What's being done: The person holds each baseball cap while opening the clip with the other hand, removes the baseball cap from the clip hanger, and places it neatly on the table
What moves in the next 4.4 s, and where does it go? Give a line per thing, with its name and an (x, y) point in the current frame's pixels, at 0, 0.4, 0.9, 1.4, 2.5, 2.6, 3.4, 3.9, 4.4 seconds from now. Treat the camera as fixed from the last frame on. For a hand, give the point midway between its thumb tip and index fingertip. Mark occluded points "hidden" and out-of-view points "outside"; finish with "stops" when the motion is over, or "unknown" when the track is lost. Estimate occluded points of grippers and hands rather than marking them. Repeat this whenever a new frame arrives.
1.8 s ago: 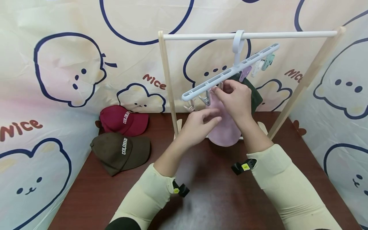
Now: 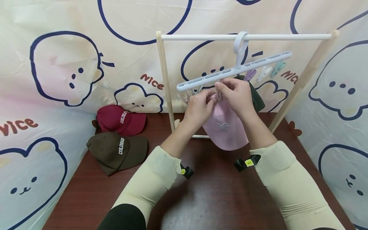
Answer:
pink baseball cap: (224, 125) (224, 125) (223, 124) (221, 131) (202, 131) (202, 129) (198, 118) (200, 121) (199, 122)
left hand: (212, 96) (212, 96) (213, 97) (213, 107) (192, 110) (191, 109) (187, 103) (186, 111) (181, 119)

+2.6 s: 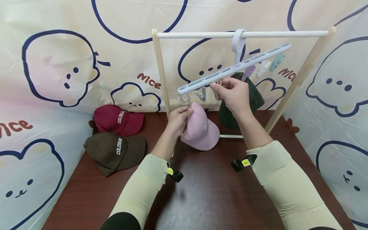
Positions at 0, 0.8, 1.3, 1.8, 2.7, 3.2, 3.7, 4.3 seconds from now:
pink baseball cap: (200, 128) (196, 117) (198, 120) stops
pale blue clip hanger: (236, 68) (236, 68) (236, 68) (231, 70) (226, 71) (224, 70) (225, 70) (235, 70)
left hand: (189, 108) (184, 102) (184, 111) (179, 118) (188, 81) (176, 69) (170, 59) (175, 57)
right hand: (211, 84) (211, 84) (212, 85) (210, 84) (229, 73) (239, 65) (253, 76) (281, 79)

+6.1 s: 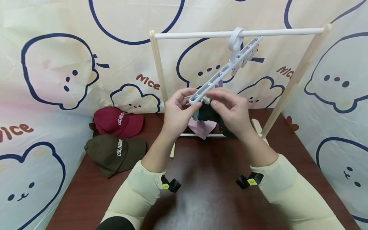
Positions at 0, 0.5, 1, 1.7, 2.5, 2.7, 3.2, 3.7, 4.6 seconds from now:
dark green baseball cap: (213, 115) (213, 115) (213, 115) (222, 119) (220, 120) (220, 119) (219, 119) (220, 125) hidden
left hand: (195, 96) (188, 91) (205, 102) (207, 99) (207, 100) (207, 98) (207, 95) (210, 104) unknown
right hand: (207, 95) (211, 82) (209, 84) stops

